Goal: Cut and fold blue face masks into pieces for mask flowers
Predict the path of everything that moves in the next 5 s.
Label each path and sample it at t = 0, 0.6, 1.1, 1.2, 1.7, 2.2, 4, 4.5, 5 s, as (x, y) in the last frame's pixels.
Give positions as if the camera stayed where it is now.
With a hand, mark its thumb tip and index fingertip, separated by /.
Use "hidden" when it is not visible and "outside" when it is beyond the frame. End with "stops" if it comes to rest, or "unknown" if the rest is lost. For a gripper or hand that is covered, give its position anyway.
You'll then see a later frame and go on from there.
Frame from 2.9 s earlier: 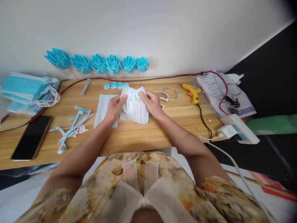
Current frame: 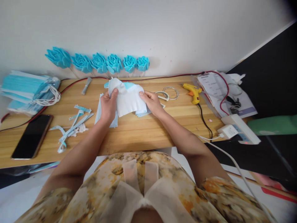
left hand: (118, 87)/(118, 95) (126, 92)/(124, 96) (128, 95)/(127, 100) (130, 96)/(129, 100) (124, 93)/(122, 99) (123, 92)/(124, 96) (120, 90)/(119, 97) (123, 92)/(121, 100) (133, 98)/(124, 107)
right hand: (140, 91)/(147, 100) (138, 93)/(144, 100) (141, 90)/(146, 99) (139, 92)/(144, 101) (143, 88)/(146, 97) (144, 88)/(149, 98) (141, 91)/(147, 100) (140, 92)/(146, 100) (135, 96)/(143, 104)

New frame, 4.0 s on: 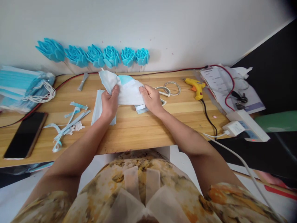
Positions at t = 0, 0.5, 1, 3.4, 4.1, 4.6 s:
trimmed white and blue face mask: (125, 90) (128, 92) (132, 96) (131, 99) (139, 103) (142, 99)
left hand: (118, 85)/(117, 93) (121, 86)/(119, 96) (131, 93)/(123, 104) (121, 84)/(120, 96) (141, 103)/(135, 105) (142, 103)/(139, 101)
right hand: (140, 85)/(146, 95) (139, 86)/(146, 96) (134, 91)/(142, 100) (139, 85)/(138, 90) (140, 84)/(142, 90) (143, 82)/(146, 87)

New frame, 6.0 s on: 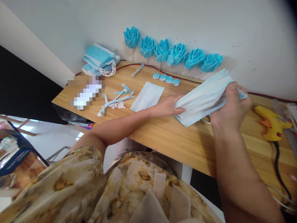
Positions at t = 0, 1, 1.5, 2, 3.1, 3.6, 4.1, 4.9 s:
trimmed white and blue face mask: (206, 98) (204, 97) (204, 98) (204, 97) (203, 110) (217, 116) (210, 122) (183, 105)
left hand: (183, 110)/(192, 99) (183, 110)/(191, 101) (183, 110)/(189, 102) (182, 111)/(189, 102) (186, 106)/(189, 104) (186, 105)/(187, 104) (186, 105)/(187, 105) (183, 90)/(180, 91)
right hand: (235, 83)/(225, 92) (237, 82)/(227, 96) (238, 82)/(228, 96) (235, 83)/(222, 87) (219, 87)/(217, 91) (232, 85)/(218, 91) (214, 88)/(202, 98) (202, 89)/(191, 100)

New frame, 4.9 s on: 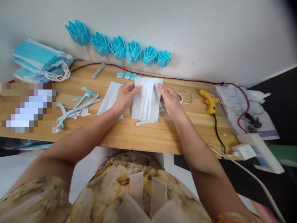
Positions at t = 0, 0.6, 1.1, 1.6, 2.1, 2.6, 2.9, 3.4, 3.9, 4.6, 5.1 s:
trimmed white and blue face mask: (147, 100) (150, 92) (147, 90) (148, 89) (149, 99) (148, 97) (143, 92) (144, 87) (135, 83) (147, 97) (152, 95)
left hand: (143, 86)/(143, 87) (150, 91)/(148, 91) (148, 89)/(145, 89) (147, 88)/(143, 89) (147, 88)/(144, 92) (142, 81)/(138, 88) (135, 75)/(136, 80) (145, 84)/(147, 82) (138, 79)/(137, 76) (149, 92)/(147, 92) (153, 102)/(148, 100)
right hand: (158, 83)/(154, 94) (153, 87)/(151, 90) (155, 85)/(153, 90) (159, 83)/(155, 85) (154, 86)/(155, 94) (158, 83)/(161, 93) (152, 88)/(154, 94) (153, 86)/(153, 93) (143, 102)/(149, 105) (153, 91)/(149, 92) (163, 80)/(159, 87)

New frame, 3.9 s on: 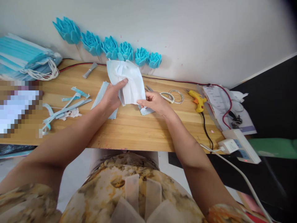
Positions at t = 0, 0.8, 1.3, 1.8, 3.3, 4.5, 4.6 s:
trimmed white and blue face mask: (128, 82) (139, 96) (144, 95) (144, 94) (128, 87) (171, 67) (163, 70)
left hand: (130, 78)/(129, 76) (141, 91)/(139, 92) (145, 102)/(141, 99) (144, 101)/(141, 99) (125, 74)/(120, 73) (124, 71)/(136, 84) (124, 71)/(137, 85)
right hand: (136, 102)/(141, 104) (144, 91)/(141, 92) (154, 80)/(151, 87) unknown

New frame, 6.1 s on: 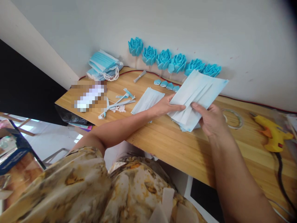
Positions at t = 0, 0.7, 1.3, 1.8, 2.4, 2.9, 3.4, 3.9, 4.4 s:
trimmed white and blue face mask: (198, 99) (194, 105) (188, 115) (179, 127) (178, 109) (182, 101) (182, 103) (185, 114) (194, 106)
left hand: (190, 109)/(186, 100) (190, 113)/(188, 103) (188, 102)/(187, 101) (188, 104)/(179, 106) (175, 89)/(171, 93) (179, 80)/(179, 86) (186, 101)/(180, 102) (189, 115)/(181, 114) (187, 116)/(178, 117)
right hand: (189, 103)/(191, 101) (207, 94)/(200, 100) (199, 100)/(193, 106) (179, 110)/(183, 118) (182, 110)/(185, 121) (182, 108)/(181, 115) (192, 101)/(190, 114) (189, 104)/(186, 109) (204, 97)/(196, 101)

